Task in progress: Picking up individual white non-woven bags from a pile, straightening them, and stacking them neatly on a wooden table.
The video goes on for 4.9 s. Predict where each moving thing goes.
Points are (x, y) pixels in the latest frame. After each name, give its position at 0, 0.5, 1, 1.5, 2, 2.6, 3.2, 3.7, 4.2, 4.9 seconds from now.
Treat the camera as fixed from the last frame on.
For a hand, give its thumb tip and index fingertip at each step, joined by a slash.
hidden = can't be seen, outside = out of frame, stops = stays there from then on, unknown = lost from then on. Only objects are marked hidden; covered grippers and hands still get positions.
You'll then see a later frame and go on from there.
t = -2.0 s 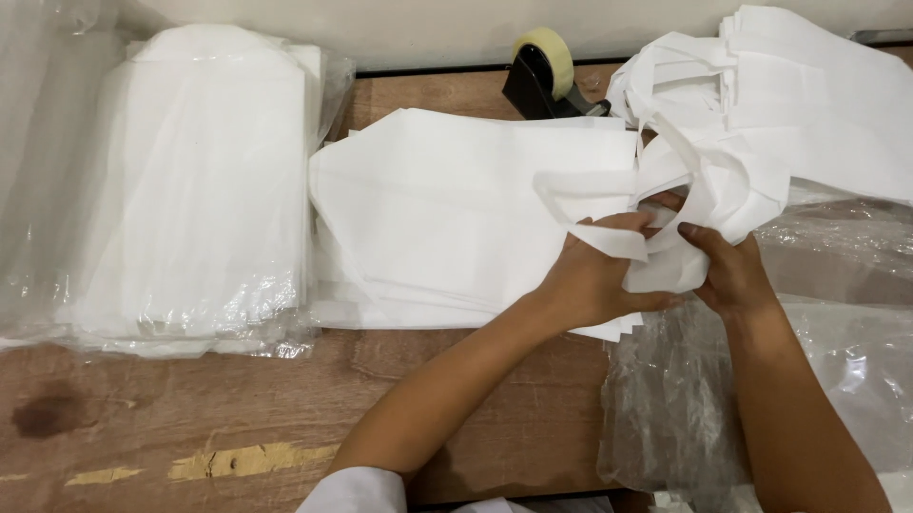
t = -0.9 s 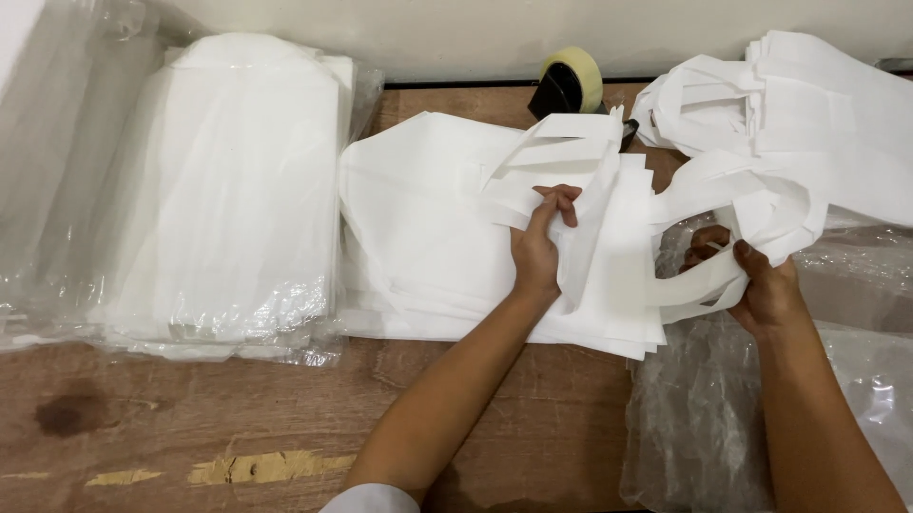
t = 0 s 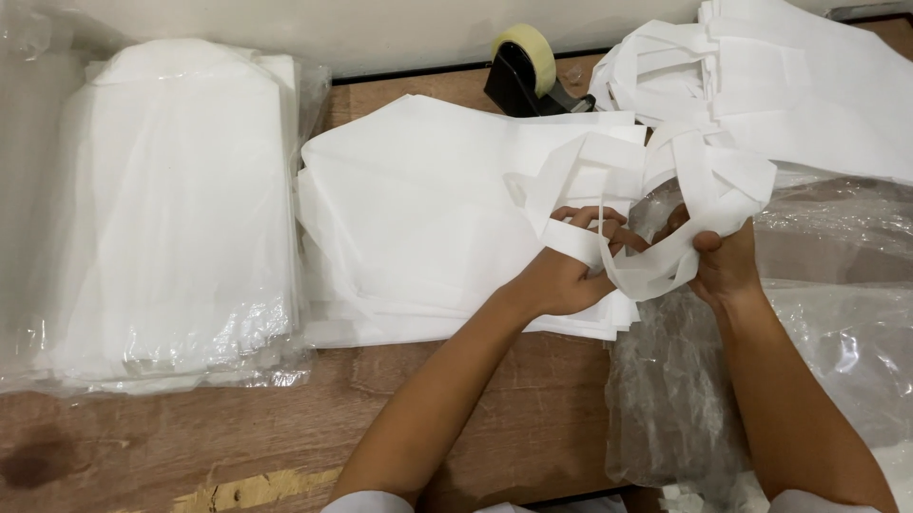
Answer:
left hand: (630, 274)/(645, 252) (641, 302)/(623, 237) (623, 267)/(612, 215) (533, 211)/(528, 205) (533, 176)/(533, 188) (586, 194)/(566, 212) (541, 190)/(541, 189) (614, 241)/(619, 220) (636, 270)/(641, 215) (606, 225)/(602, 218)
right hand: (708, 236)/(683, 205) (696, 211)/(701, 186) (679, 225)/(686, 211) (704, 220)/(706, 224) (686, 216)/(689, 205) (656, 242)/(636, 230) (673, 230)/(671, 222) (672, 239)/(680, 200) (654, 250)/(719, 171) (640, 255)/(699, 173)

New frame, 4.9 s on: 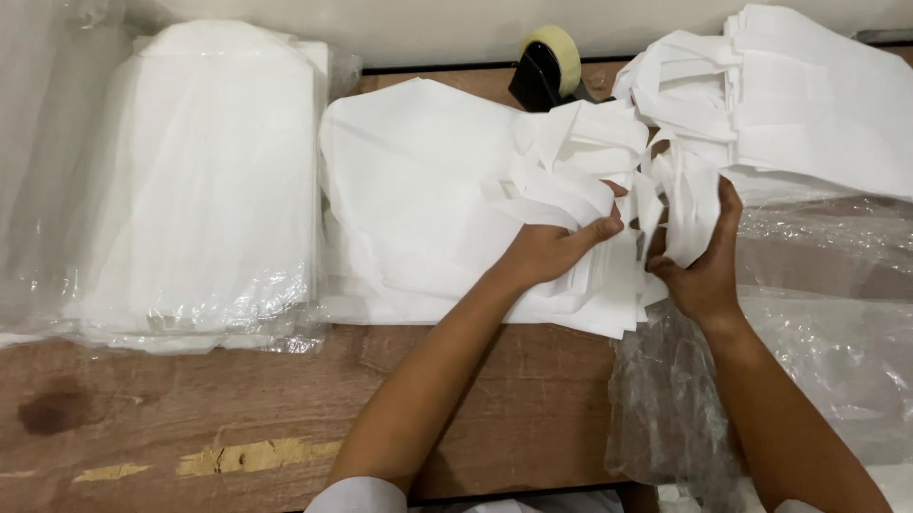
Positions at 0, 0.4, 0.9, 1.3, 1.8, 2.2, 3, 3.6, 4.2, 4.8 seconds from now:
left hand: (622, 216)/(618, 212) (608, 247)/(598, 203) (580, 219)/(582, 211) (519, 153)/(506, 172) (600, 197)/(594, 216) (575, 206)/(595, 210) (658, 275)/(649, 229) (582, 229)/(574, 222) (579, 188)/(592, 191) (589, 181)/(595, 204)
right hand: (652, 254)/(716, 176) (645, 245)/(699, 176) (616, 263)/(700, 173) (666, 236)/(682, 217) (664, 236)/(674, 223) (665, 238)/(678, 220) (649, 246)/(711, 180) (680, 223)/(706, 200) (699, 214)/(728, 180) (642, 270)/(712, 171)

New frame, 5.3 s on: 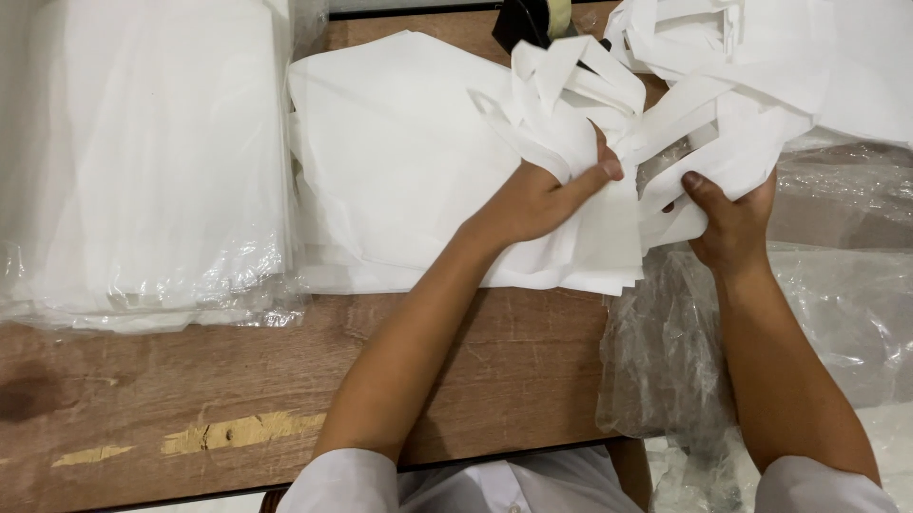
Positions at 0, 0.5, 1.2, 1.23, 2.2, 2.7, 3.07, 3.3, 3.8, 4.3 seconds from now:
left hand: (612, 158)/(617, 180) (600, 167)/(588, 163) (662, 236)/(657, 162) (660, 239)/(661, 163) (667, 235)/(656, 193) (614, 161)/(645, 164) (648, 183)/(645, 171) (677, 218)/(691, 170) (593, 174)/(576, 200) (630, 201)/(632, 177)
right hand: (689, 176)/(727, 134) (677, 183)/(740, 109) (676, 191)/(702, 134) (673, 193)/(699, 136) (689, 161)/(727, 123) (699, 193)/(748, 98) (680, 176)/(747, 101) (666, 186)/(717, 119) (698, 185)/(774, 89) (703, 170)/(738, 127)

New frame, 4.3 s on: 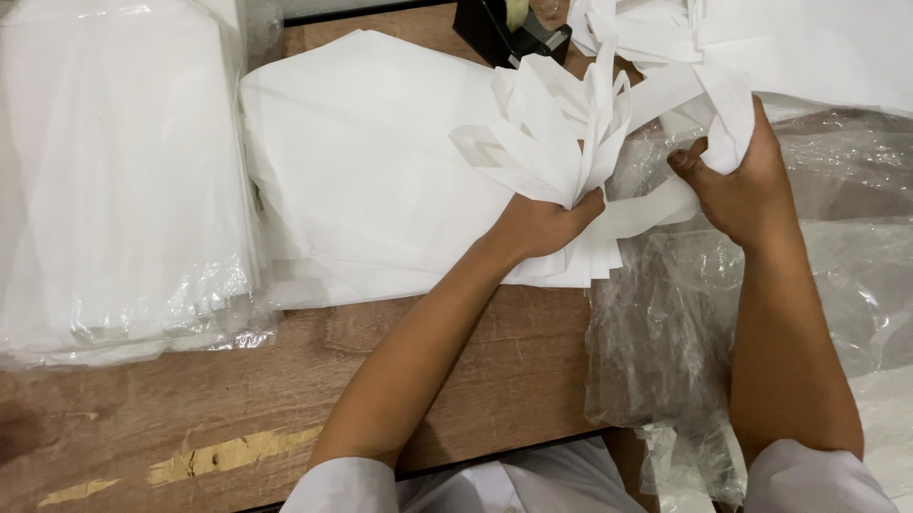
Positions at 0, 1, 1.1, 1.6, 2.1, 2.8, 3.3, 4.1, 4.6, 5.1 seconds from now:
bundle of white non-woven bags: (442, 158) (443, 158) (444, 157) (444, 153) (447, 151) (445, 149) (448, 166) (455, 173) (460, 171) (432, 5)
left hand: (598, 191)/(599, 166) (609, 173)/(599, 172) (579, 153)/(571, 199) (557, 150)/(556, 175) (595, 169)/(586, 158) (538, 138)/(556, 134) (624, 185)/(626, 138) (608, 149)/(609, 113) (484, 159)/(491, 176) outside
right hand: (671, 153)/(702, 106) (672, 182)/(714, 77) (686, 182)/(723, 75) (690, 149)/(737, 91) (700, 133)/(723, 97) (730, 123)/(769, 64) (640, 98)/(668, 3) (614, 101)/(595, 60) (590, 135)/(572, 55) outside

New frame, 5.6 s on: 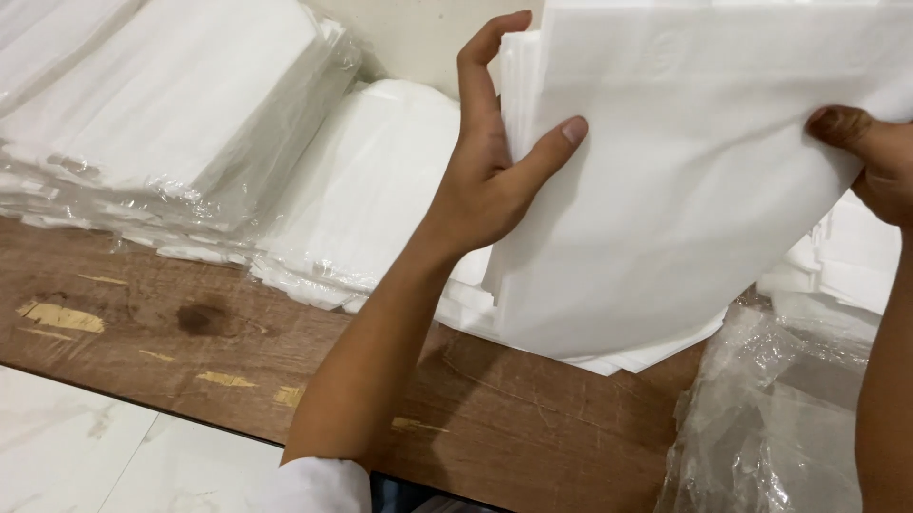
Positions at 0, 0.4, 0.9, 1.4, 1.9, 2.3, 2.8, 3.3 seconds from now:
bundle of white non-woven bags: (678, 164) (675, 196) (689, 185) (719, 212) (747, 250) (738, 244) (718, 190) (706, 158)
left hand: (576, 126)/(521, 21) (587, 145)/(543, 64) (611, 125)/(561, 48) (687, 154)/(664, 68) (705, 169)/(680, 87) (671, 206)/(657, 106) (514, 159)/(530, 141) (547, 314)/(522, 267)
right hand: (817, 118)/(805, 110) (783, 156)/(831, 100) (820, 142)/(841, 137) (889, 154)/(827, 202) (810, 182)/(776, 98) (710, 184)/(681, 170) unknown

